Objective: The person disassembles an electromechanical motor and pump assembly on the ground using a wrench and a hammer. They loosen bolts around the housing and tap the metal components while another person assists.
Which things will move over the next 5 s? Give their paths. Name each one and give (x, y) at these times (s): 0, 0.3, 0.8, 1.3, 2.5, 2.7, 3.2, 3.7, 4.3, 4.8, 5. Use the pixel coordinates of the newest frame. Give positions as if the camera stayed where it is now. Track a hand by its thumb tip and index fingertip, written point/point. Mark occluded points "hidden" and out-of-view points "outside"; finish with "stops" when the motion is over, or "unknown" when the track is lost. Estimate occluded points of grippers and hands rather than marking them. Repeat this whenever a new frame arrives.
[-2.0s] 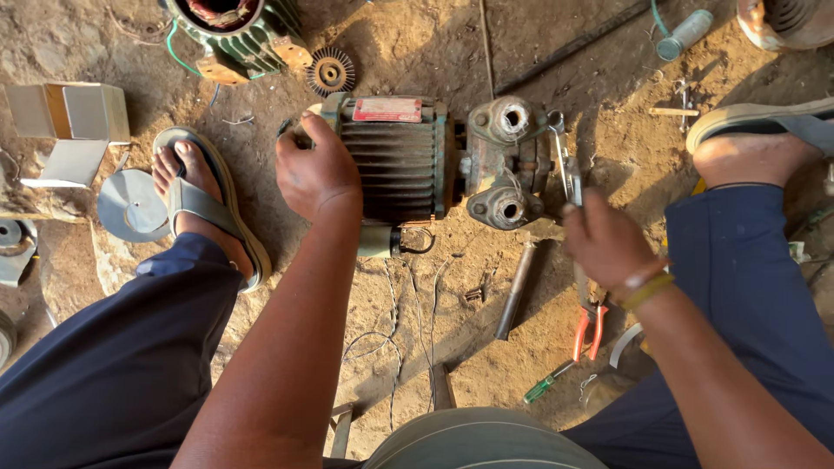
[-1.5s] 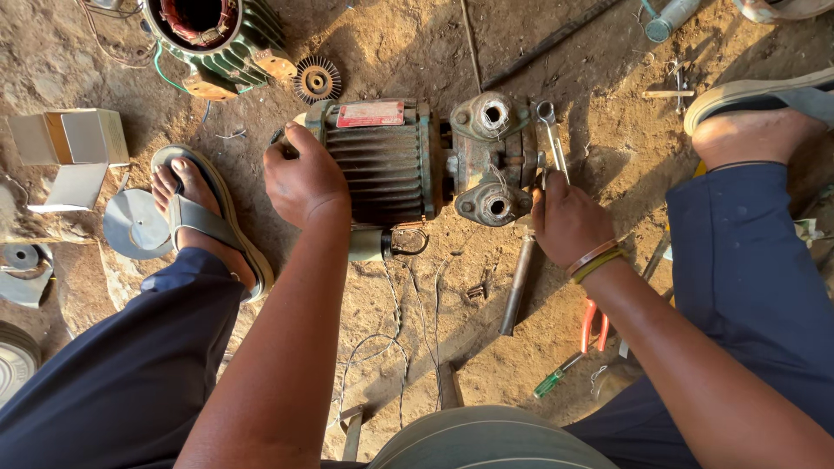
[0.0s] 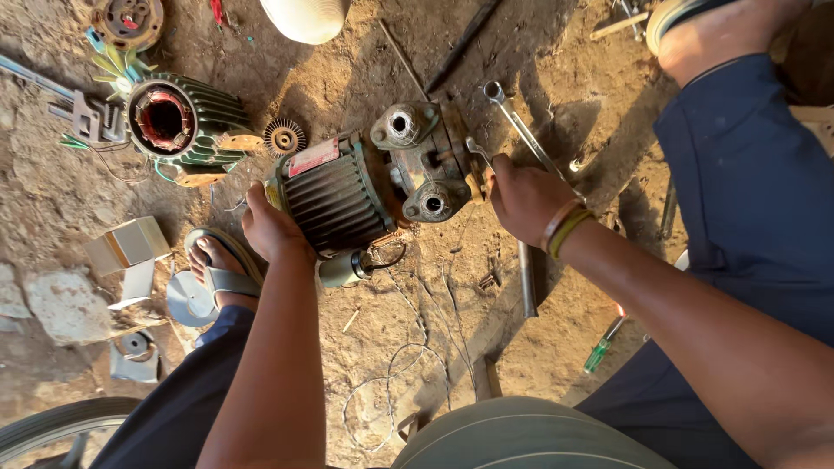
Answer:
slim silver ring wrench: (507, 184) (504, 185) (522, 215) (510, 222) (521, 205) (502, 223) (491, 218) (496, 214) (491, 219) (495, 218) (500, 224)
left hand: (251, 184)/(266, 191) (252, 185)/(267, 188) (246, 179)/(260, 180) (242, 173)/(256, 178) (242, 172)/(255, 179) (243, 171)/(255, 177) (226, 171)/(239, 174) (226, 173)/(241, 186) (239, 172)/(252, 181) stops
right hand: (497, 192)/(504, 184) (493, 193)/(508, 196) (510, 193)/(516, 170) (493, 217)/(494, 175) (504, 200)/(514, 188) (490, 228)/(497, 191) (494, 232)/(487, 191) (482, 211)/(493, 221) (490, 227)/(499, 201) (503, 235)/(497, 200) (495, 232)/(498, 207)

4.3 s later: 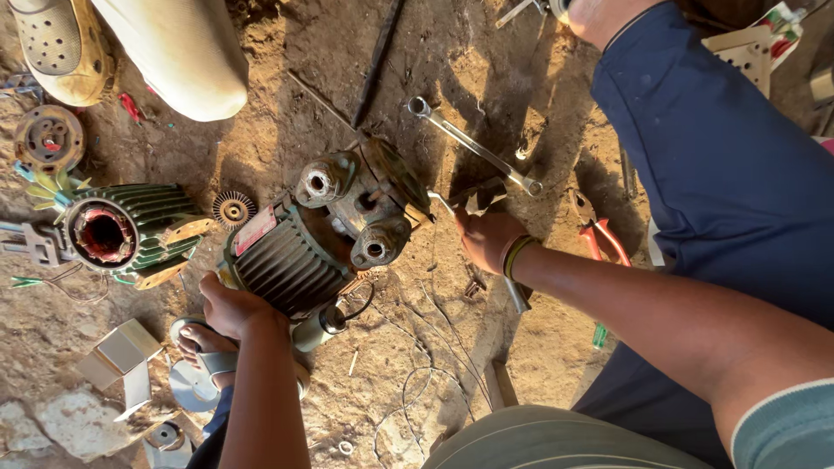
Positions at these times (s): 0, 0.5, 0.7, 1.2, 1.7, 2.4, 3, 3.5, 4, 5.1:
slim silver ring wrench: (469, 227) (472, 225) (478, 231) (468, 229) (465, 186) (438, 182) (471, 144) (446, 193) (446, 174) (452, 158)
left hand: (206, 275)/(227, 273) (207, 278)/(230, 273) (207, 276)/(229, 271) (206, 273)/(228, 273) (211, 281)/(237, 279) (219, 286)/(268, 273) (223, 291)/(266, 286) (218, 291)/(257, 282) (225, 289)/(255, 288) (256, 313)/(292, 285)
right hand: (470, 236)/(472, 205) (484, 240)/(470, 206) (474, 242)/(472, 213) (466, 235)/(480, 236) (459, 198)/(465, 199) (450, 202)/(439, 172) (451, 152)/(468, 176) (460, 218)/(460, 211) (438, 170)/(456, 196) (445, 168)/(440, 171)

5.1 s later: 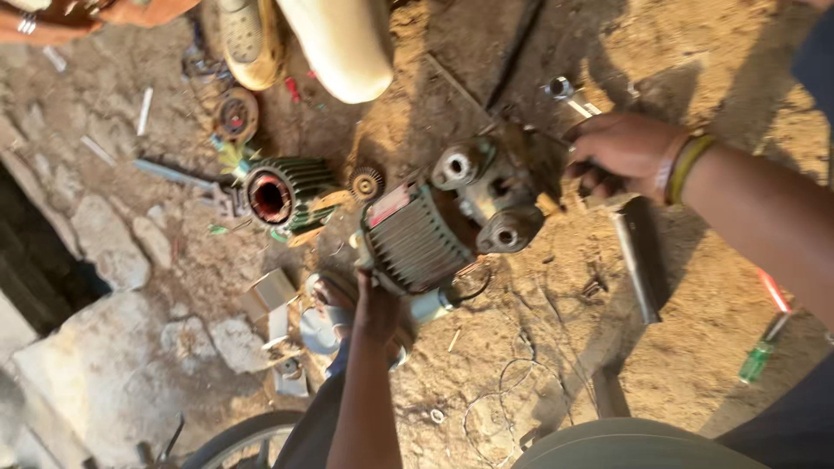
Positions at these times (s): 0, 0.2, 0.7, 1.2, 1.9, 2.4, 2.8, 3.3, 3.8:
slim silver ring wrench: (573, 147) (570, 138) (621, 115) (554, 181) (551, 180) (548, 153) (487, 67) (508, 69) (491, 111)
left hand: (349, 276)/(381, 256) (358, 273)/(385, 256) (363, 261)/(379, 261) (332, 267)/(365, 255) (336, 263)/(354, 259) (338, 248)/(349, 248) (332, 247)/(350, 241) (323, 252)/(332, 258) (322, 236)/(340, 236)
right hand: (565, 157)/(556, 160) (573, 159)/(575, 133) (621, 144)/(626, 102) (565, 197)/(557, 197) (572, 195)/(557, 184) (537, 158)/(536, 150) (483, 76)/(499, 87) (509, 90)/(515, 95) (498, 124)/(506, 127)

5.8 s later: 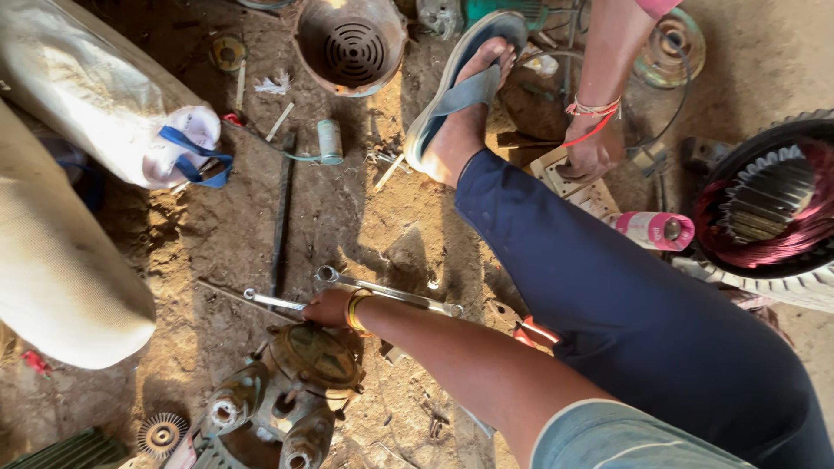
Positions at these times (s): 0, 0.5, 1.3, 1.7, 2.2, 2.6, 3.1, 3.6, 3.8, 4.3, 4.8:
slim silver ring wrench: (297, 306) (318, 300) (330, 298) (335, 271) (330, 305) (295, 271) (306, 247) (306, 303) (308, 300) (294, 298) (310, 265)
left hand: (194, 455)/(214, 450) outside outside outside outside outside outside outside outside outside outside
right hand: (301, 311)/(315, 323) (315, 305)/(332, 312) (330, 306)/(345, 310) (332, 293)/(339, 290) (315, 312)/(333, 316) (295, 285)/(317, 288) (298, 258)/(318, 260) (299, 312)/(309, 300) (297, 315)/(303, 298) (296, 315)/(315, 314) (297, 271)/(322, 283)

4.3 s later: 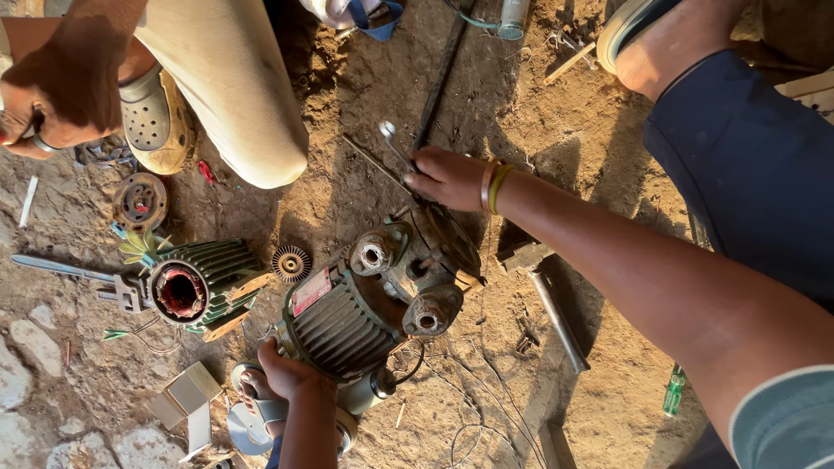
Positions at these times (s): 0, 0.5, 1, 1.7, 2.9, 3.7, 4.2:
slim silver ring wrench: (413, 165) (423, 143) (422, 145) (425, 131) (430, 115) (419, 146) (460, 168)
left hand: (270, 339)/(290, 329) (271, 337)/(286, 332) (271, 337)/(289, 330) (273, 338)/(284, 336) (266, 338)/(276, 336) (267, 339)/(274, 342) (254, 356)/(282, 341)
right hand: (412, 182)/(428, 188) (409, 146)/(430, 166) (415, 154)/(433, 167) (415, 130)/(435, 150) (419, 128)/(433, 146) (406, 143)/(423, 166) (453, 150)/(472, 132)

